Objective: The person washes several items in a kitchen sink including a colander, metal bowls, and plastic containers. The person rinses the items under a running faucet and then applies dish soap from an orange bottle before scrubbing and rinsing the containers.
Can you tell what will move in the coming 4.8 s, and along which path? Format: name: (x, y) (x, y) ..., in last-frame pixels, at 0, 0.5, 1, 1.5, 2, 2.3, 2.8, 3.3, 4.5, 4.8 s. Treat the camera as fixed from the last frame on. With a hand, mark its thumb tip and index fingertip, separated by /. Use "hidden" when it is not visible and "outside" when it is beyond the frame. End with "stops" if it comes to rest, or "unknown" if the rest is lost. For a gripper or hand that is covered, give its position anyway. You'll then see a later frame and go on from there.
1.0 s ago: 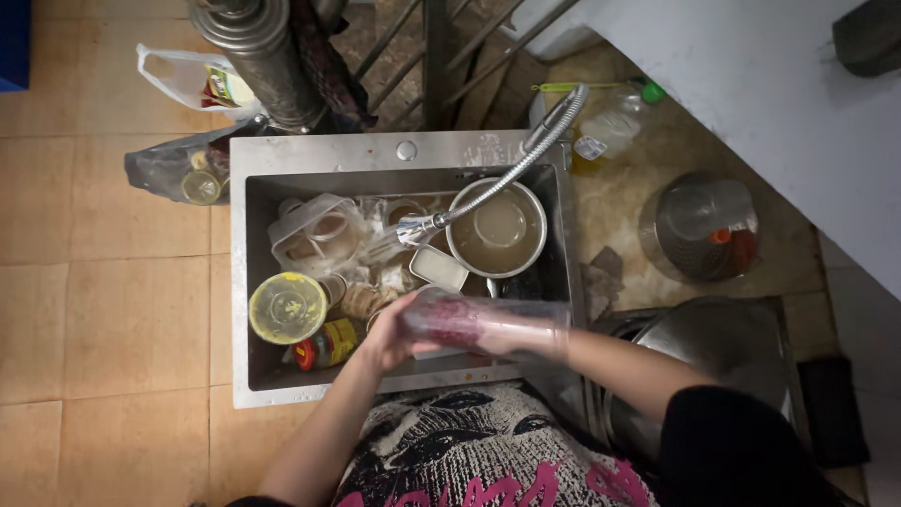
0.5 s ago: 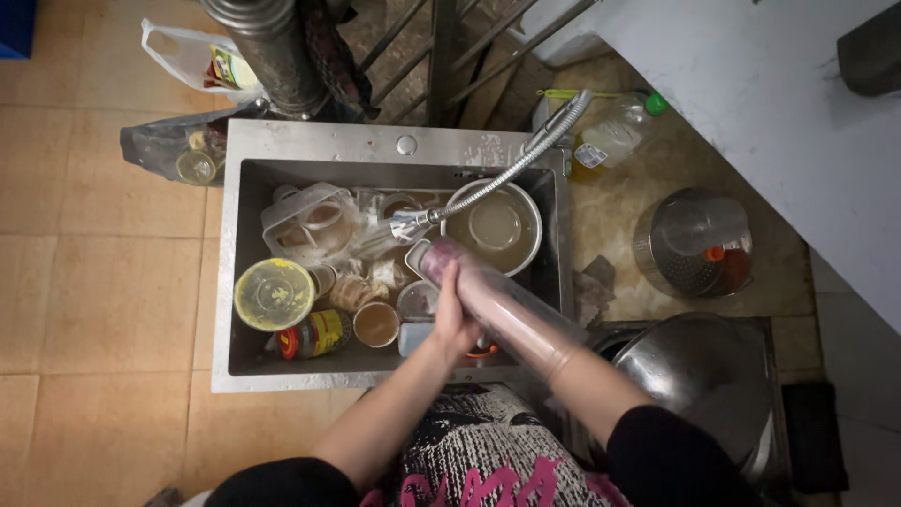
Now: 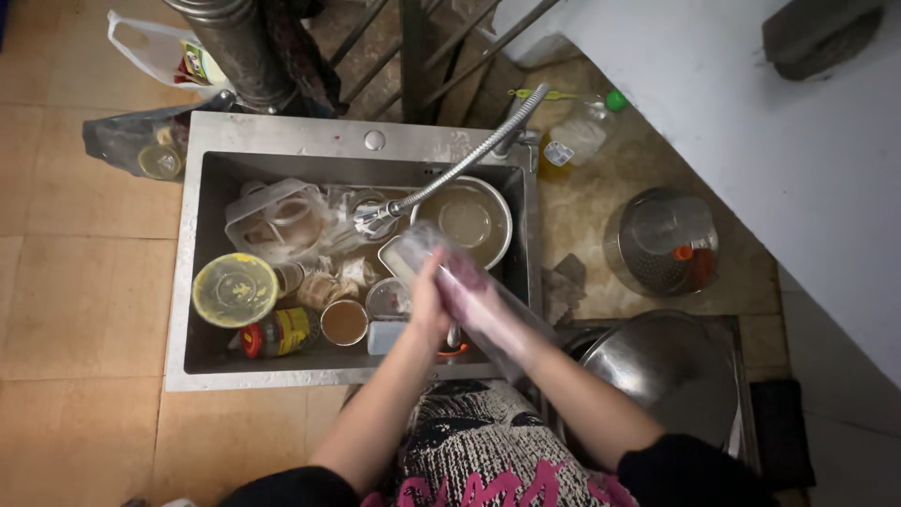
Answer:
tall clear plastic container: (467, 297) (448, 287) (428, 290) (326, 275) (271, 254) (277, 253) (319, 246) (323, 252) (339, 250) (333, 235)
red mesh scrubber: (462, 282) (453, 284) (438, 294) (468, 242) (449, 127) (442, 131) stops
flexible chrome faucet: (459, 168) (459, 168) (459, 168) (459, 168) (459, 168) (459, 176) (466, 192) (452, 173) stops
left hand: (437, 251)/(450, 248) (428, 282)/(467, 276) (410, 270)/(443, 270) (315, 260)/(341, 255) (264, 241)/(293, 235) (267, 236)/(306, 236) (289, 222)/(334, 226) (309, 239)/(353, 242) (314, 242)/(354, 249) (315, 230)/(354, 227)
right hand: (459, 274)/(450, 263) (451, 265)/(434, 258) (431, 284)/(413, 281) (471, 239)/(460, 232) (451, 161)/(437, 161) (409, 189)/(354, 198) (375, 255)/(381, 227) (365, 271)/(385, 238) (335, 266)/(340, 268) (314, 247)/(329, 240)

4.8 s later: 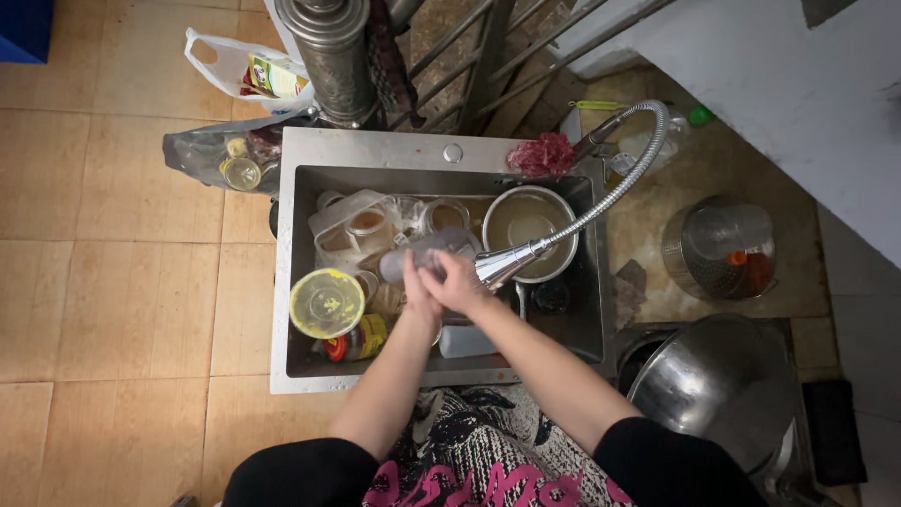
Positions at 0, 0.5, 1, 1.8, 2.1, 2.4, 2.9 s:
tall clear plastic container: (431, 258) (438, 288) (428, 284) (436, 299) (467, 305) (454, 308) (425, 291)
yellow plastic tub: (327, 304) (327, 304) (327, 304) (327, 304) (352, 294) (339, 298) (339, 298)
left hand: (408, 252)/(443, 248) (386, 275)/(427, 273) (403, 256)/(372, 259) (370, 281)/(361, 294) (399, 282)/(399, 290) (390, 296)/(390, 300) (375, 298)/(380, 300)
right hand: (423, 272)/(433, 264) (461, 312)/(456, 301) (493, 286)/(486, 291) (489, 317)/(488, 299) (491, 335)/(491, 317) (479, 329)/(476, 312) (446, 312)/(447, 298)

